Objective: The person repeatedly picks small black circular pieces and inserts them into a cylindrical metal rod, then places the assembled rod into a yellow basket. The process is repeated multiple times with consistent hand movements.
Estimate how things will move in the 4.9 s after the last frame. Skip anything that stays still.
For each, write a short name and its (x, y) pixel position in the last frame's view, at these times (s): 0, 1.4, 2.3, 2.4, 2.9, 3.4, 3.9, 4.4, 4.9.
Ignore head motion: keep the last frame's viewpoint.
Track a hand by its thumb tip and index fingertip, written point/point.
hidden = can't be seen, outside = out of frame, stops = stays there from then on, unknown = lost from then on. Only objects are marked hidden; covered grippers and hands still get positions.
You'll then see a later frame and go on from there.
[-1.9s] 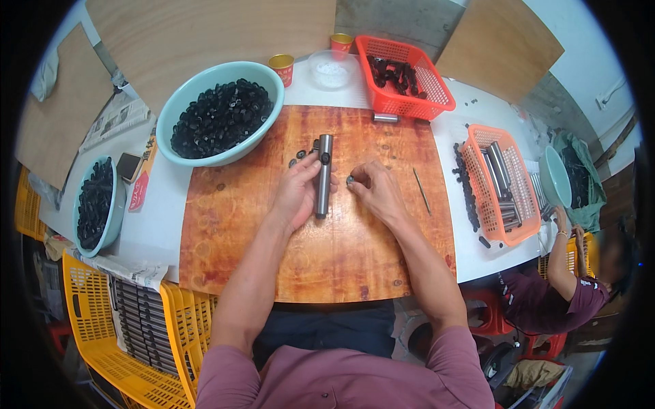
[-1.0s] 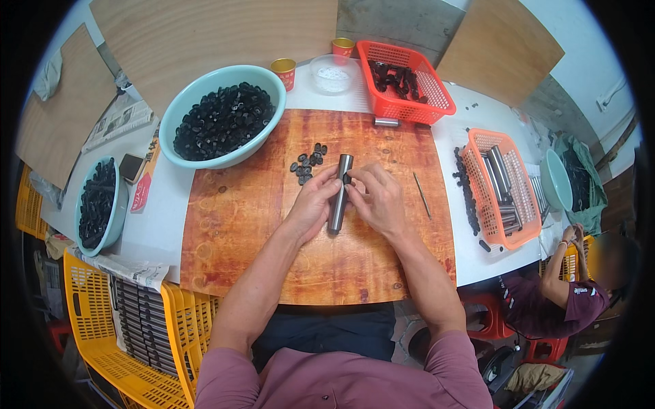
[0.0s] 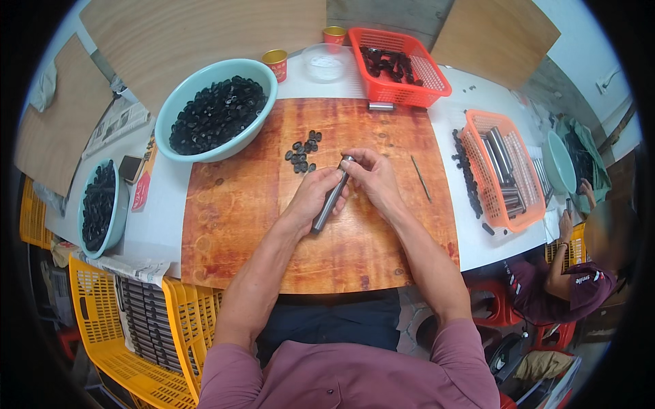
steel tube with oval hole: (332, 195) (326, 193) (328, 198) (327, 198) (333, 202) (346, 179) (90, 301) (110, 290) (119, 281)
left hand: (340, 171)/(346, 181) (330, 201)/(328, 187) (334, 204)/(329, 190) (333, 205)/(328, 191) (334, 211)/(330, 199) (336, 201)/(327, 184) (98, 293)/(93, 286) (118, 292)/(113, 288) (123, 284)/(121, 277)
right hand: (345, 162)/(344, 156) (344, 184)/(340, 175) (338, 152)/(342, 150) (338, 153)/(343, 151) (340, 161)/(344, 157) (382, 131)/(376, 134) (374, 135)/(376, 141) (397, 129)/(400, 130) (375, 136)/(389, 138)

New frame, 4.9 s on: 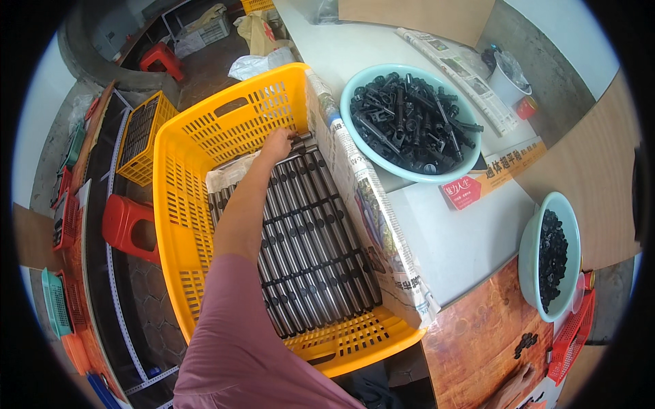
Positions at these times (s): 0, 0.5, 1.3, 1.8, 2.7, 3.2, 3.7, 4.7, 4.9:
steel tube with oval hole: (295, 140) (298, 144) (298, 148) (276, 155) (287, 153) stops
left hand: (289, 141)/(295, 134) (297, 143)/(295, 138) (312, 147)/(298, 132) (305, 145)/(291, 131) (238, 118)/(237, 105) (575, 280)/(590, 283) (519, 386)/(522, 382) (520, 373)/(523, 368) (522, 374)/(523, 368)
right hand: (528, 363)/(525, 367) (526, 366)/(523, 370) (530, 360)/(527, 360) (536, 352)/(533, 352) (530, 353)/(525, 354) (529, 355)/(525, 355) (524, 361)/(525, 359) (528, 368)/(524, 367) (528, 368)/(524, 366)

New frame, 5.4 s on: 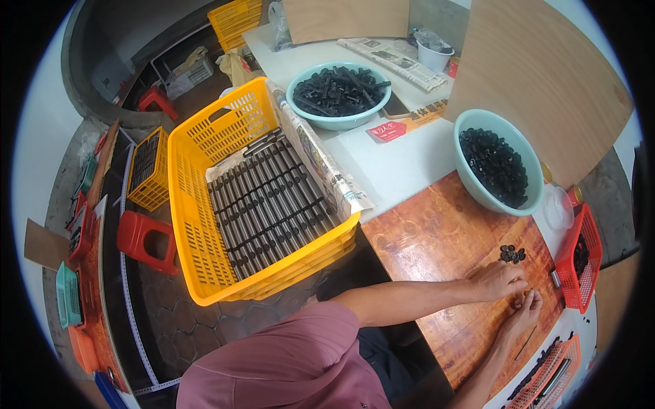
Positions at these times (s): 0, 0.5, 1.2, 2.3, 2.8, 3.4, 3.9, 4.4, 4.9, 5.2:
steel tube with oval hole: hidden hidden hidden (573, 354) (517, 278) (502, 278) (500, 286) (502, 285) (505, 250) (502, 242)
left hand: (513, 283)/(515, 281) (520, 285)/(516, 283) (514, 276)/(513, 275) (510, 279)/(509, 277) (518, 259)/(521, 259) (510, 258)/(516, 267) (509, 268)/(515, 272) (512, 267)/(518, 271) (510, 232)/(519, 234) (508, 222)/(517, 222)
right hand: (534, 291)/(530, 292) (536, 290)/(532, 292) (520, 329)/(520, 328) (560, 367)/(558, 365) (506, 299)/(516, 297) (496, 298)/(506, 295) (506, 297)/(507, 296) (506, 296)/(507, 294) (510, 283)/(513, 281) (500, 274)/(505, 270)

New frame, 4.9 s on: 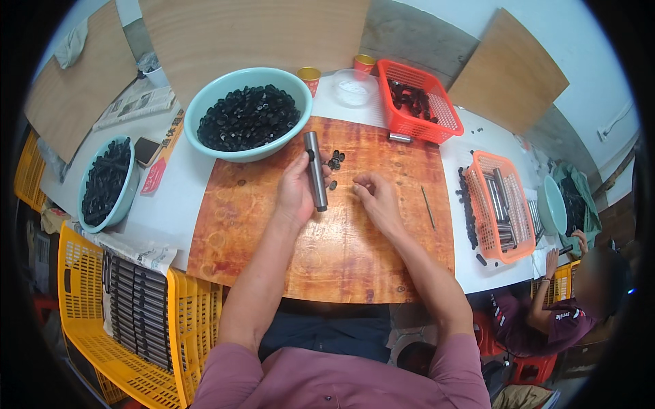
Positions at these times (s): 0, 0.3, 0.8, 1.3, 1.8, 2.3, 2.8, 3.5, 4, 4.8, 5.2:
steel tube with oval hole: (316, 171) (308, 167) (335, 185) (345, 193) (350, 197) stops
small black oval piece: (333, 185) (334, 185) (364, 196) (364, 197) (372, 186) (374, 185) hidden hidden hidden hidden hidden
thin metal file: (428, 207) (428, 207) (428, 207) (428, 207) (428, 207) (428, 207) (428, 207) (415, 187) (389, 183) (385, 185) (384, 186)
left hand: (305, 154)/(318, 147) (297, 149)/(309, 139) (330, 166)/(341, 160) (340, 177)/(350, 169) (348, 183)/(357, 176) (350, 184)/(361, 179) (347, 182)/(357, 176) (347, 182)/(357, 176) (350, 183)/(359, 178) stops
right hand: (355, 186)/(357, 181) (337, 189)/(340, 181) (365, 196)/(366, 194) (367, 201)/(369, 191) (372, 195)/(375, 183) (376, 192)/(380, 180) (374, 197)/(375, 192) (417, 190)/(419, 189) (395, 182)/(390, 177) (387, 186)/(384, 183) (386, 187)/(382, 183)

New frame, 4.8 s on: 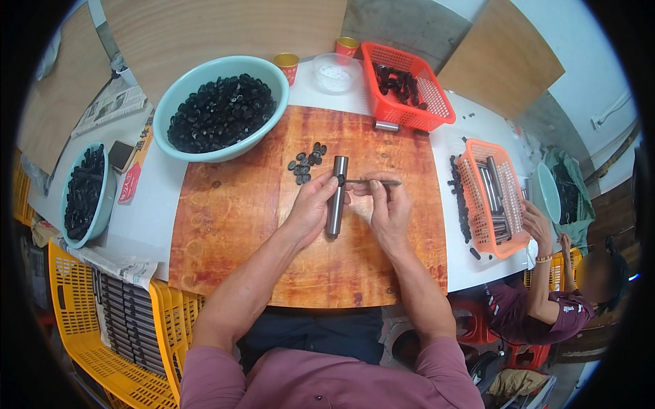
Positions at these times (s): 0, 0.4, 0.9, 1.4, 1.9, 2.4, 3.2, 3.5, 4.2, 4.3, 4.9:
steel tube with oval hole: (337, 196) (336, 196) (335, 195) (334, 195) (317, 179) (322, 182) (329, 188) (334, 192) (342, 198) (341, 199) (335, 214)
small black oval piece: hidden hidden hidden hidden (343, 196) (343, 196) (352, 191) (357, 180) (350, 184) (349, 184) hidden
thin metal file: (372, 182) (370, 184) (373, 181) (372, 181) (409, 171) (407, 188) stops
left hand: (337, 177)/(348, 174) (335, 176)/(346, 174) (334, 177)/(343, 176) (332, 176)/(342, 172) (308, 159)/(319, 154) (314, 164)/(325, 154) (323, 172)/(333, 162) (331, 177)/(341, 165) (341, 181)/(350, 169) (341, 180)/(350, 170) (346, 190)/(352, 199)
right hand: (374, 181)/(370, 178) (373, 182)/(368, 179) (376, 179)/(371, 175) (375, 178)/(371, 175) (407, 175)/(413, 169) (345, 200)/(348, 194) (357, 197)/(358, 187) (359, 191)/(363, 179) (354, 191)/(356, 179) (354, 192)/(355, 180) (353, 183)/(353, 176)

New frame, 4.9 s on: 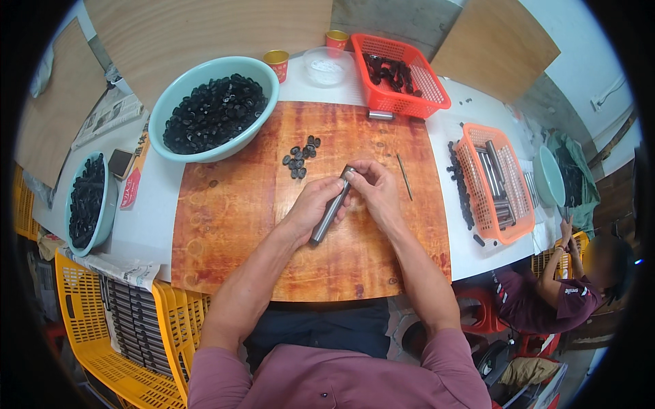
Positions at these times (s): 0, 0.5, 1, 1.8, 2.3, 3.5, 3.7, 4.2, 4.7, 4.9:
steel tube with oval hole: (332, 207) (343, 190) (343, 192) (325, 194) (329, 201) (335, 213) (336, 211) (326, 206) (330, 211) (321, 188)
left hand: (341, 181)/(348, 190) (350, 182)/(353, 195) (347, 185)/(350, 197) (323, 207)/(324, 188) (328, 213)/(330, 195) (332, 218)/(333, 204) (332, 218)/(333, 204) (332, 213)/(328, 198) (332, 216)/(330, 203) (327, 192)/(319, 187)
right hand: (348, 174)/(348, 167) (360, 170)/(365, 152) (360, 173)/(363, 156) (344, 189)/(339, 177) (350, 199)/(346, 190) (332, 166)/(339, 165) (334, 164)/(341, 164) (328, 160)/(337, 159) (328, 163)/(335, 160) (360, 141)/(354, 149)

